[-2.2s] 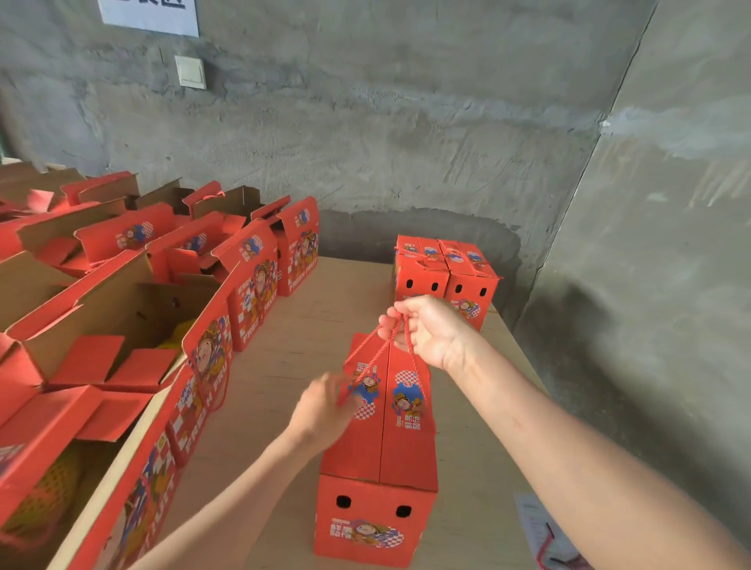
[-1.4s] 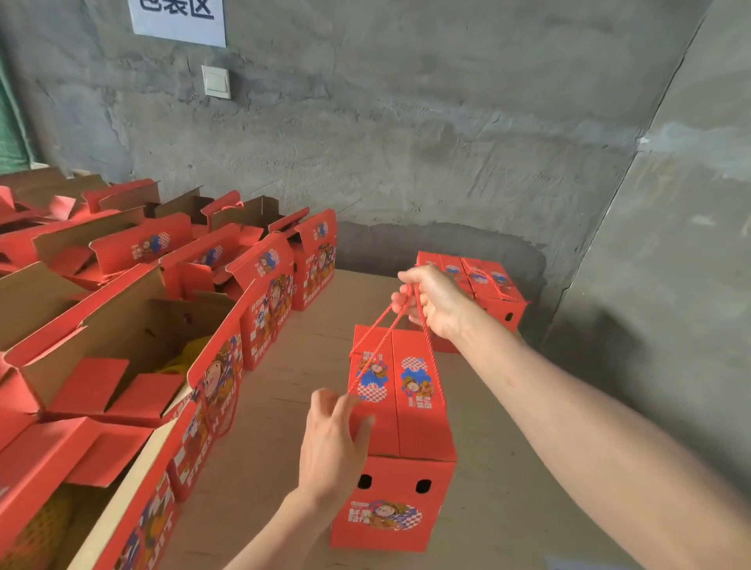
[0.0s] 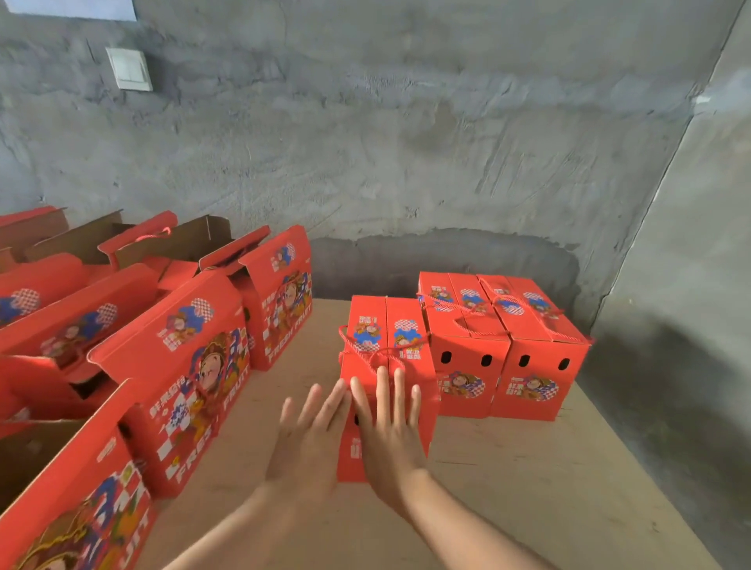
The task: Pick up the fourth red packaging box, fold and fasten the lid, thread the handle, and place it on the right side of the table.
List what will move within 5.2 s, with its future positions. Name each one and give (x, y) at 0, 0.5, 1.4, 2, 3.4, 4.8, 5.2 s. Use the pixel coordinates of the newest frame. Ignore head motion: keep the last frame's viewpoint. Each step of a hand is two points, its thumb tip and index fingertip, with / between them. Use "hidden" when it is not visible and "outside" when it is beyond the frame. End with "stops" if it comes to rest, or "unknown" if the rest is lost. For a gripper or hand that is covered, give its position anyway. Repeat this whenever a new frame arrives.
red fruit gift box: (390, 382) (388, 330) (387, 355) stops
left hand: (332, 463)/(341, 391) (268, 425)/(274, 426) unknown
right hand: (366, 462)/(360, 399) (385, 363)/(370, 318) unknown

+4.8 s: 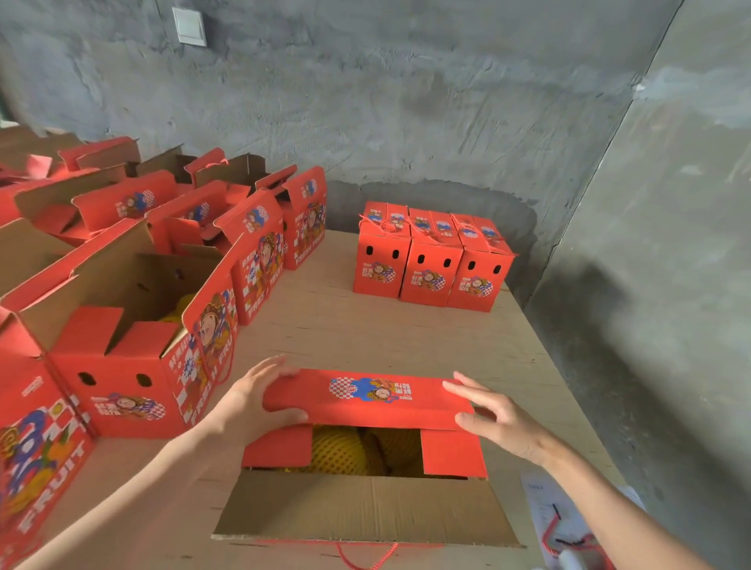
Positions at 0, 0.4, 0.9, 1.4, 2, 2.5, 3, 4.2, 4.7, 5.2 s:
red fruit gift box: (366, 452) (369, 455) (369, 458) (364, 475) (367, 476) (365, 473) (367, 471) (389, 471) (393, 486) (393, 468)
left hand: (307, 412)/(303, 366) (303, 408)/(307, 359) (283, 393)/(302, 375) (241, 396)/(280, 392) (269, 397)/(276, 393) (275, 401)/(272, 394) (318, 419)/(303, 375) (323, 433)/(314, 496) (367, 318)/(350, 342) (345, 396)/(356, 395)
right hand: (447, 419)/(439, 380) (455, 415)/(437, 390) (497, 464)/(459, 419) (477, 424)/(466, 395) (472, 417)/(459, 421) (458, 419)/(463, 411) (439, 421)/(441, 380) (444, 427)/(420, 465) (398, 332)/(383, 345) (398, 299)/(389, 308)

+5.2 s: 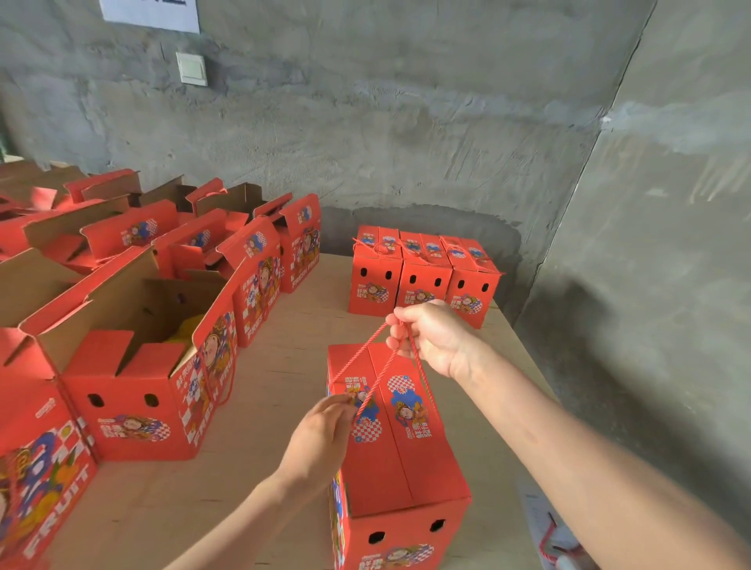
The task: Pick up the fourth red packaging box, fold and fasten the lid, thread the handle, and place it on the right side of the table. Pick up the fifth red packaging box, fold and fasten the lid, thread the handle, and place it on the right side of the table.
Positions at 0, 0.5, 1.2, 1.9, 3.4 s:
red fruit gift box: (394, 461) (445, 383) (475, 378) (482, 340) (486, 331)
red fruit gift box: (143, 358) (143, 358) (143, 358) (143, 358) (185, 368)
left hand: (346, 407)/(356, 407) (405, 326)/(405, 321) (467, 383)/(462, 359) (465, 346)/(476, 331) (40, 354)/(57, 331)
right hand: (393, 314)/(386, 322) (444, 204)/(443, 212) (473, 318)/(488, 328) (479, 391)/(478, 357) (153, 402)/(190, 390)

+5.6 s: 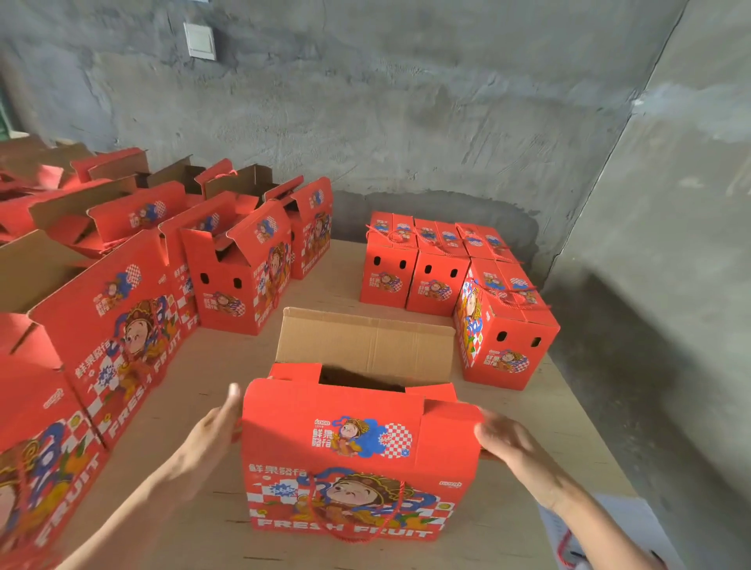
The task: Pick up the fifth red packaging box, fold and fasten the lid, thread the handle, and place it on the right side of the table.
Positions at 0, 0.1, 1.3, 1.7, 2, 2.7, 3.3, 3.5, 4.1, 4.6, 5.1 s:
red fruit gift box: hidden (360, 440) (362, 442) (360, 442) (361, 442) (357, 455) (355, 454) (352, 454) (355, 453) (355, 444) (373, 433)

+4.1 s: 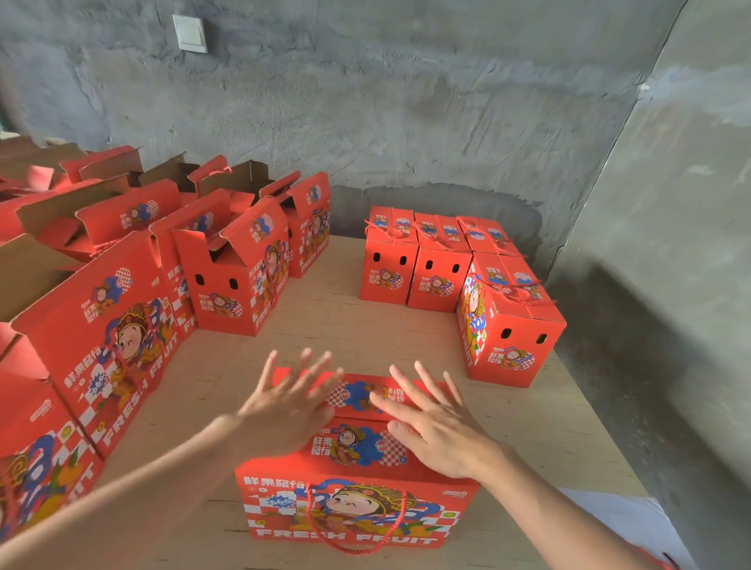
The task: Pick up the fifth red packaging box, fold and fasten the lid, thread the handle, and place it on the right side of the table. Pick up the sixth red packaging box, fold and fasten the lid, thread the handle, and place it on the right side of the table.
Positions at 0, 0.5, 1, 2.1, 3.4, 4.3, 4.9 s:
red fruit gift box: (354, 461) (352, 456) (370, 438) (389, 444) (422, 417) (416, 403) (435, 347)
left hand: (339, 402)/(342, 360) (369, 441)/(351, 435) (405, 450)/(414, 426) (333, 372)/(345, 384) (396, 391)/(368, 338) (409, 417)/(404, 433) (414, 342)/(428, 322)
right hand: (387, 421)/(370, 390) (406, 405)/(386, 382) (414, 421)/(410, 386) (414, 349)/(406, 351) (431, 242)/(433, 252) (464, 471)/(419, 401) (450, 374)/(441, 326)

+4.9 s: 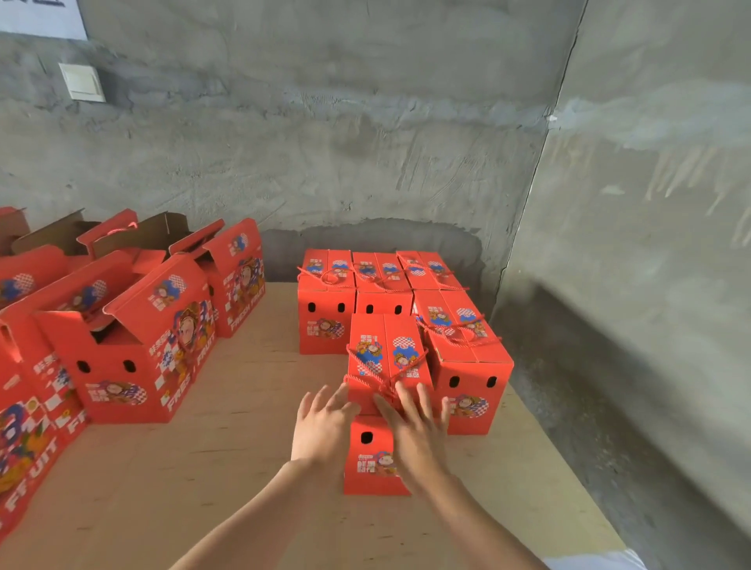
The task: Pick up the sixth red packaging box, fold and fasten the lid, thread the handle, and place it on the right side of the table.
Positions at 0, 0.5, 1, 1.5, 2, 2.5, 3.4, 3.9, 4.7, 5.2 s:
red fruit gift box: (386, 400) (393, 363) (395, 358) stops
left hand: (347, 416)/(363, 388) (363, 410)/(367, 377) (248, 433)/(258, 421) outside outside outside outside/(18, 513) outside (131, 486)/(104, 459) (106, 501)/(131, 552)
right hand: (395, 447)/(379, 389) (375, 410)/(371, 358) (363, 383)/(354, 348) outside outside outside outside/(278, 565) (379, 533)/(363, 469) outside/(357, 508) (369, 554)/(362, 481)

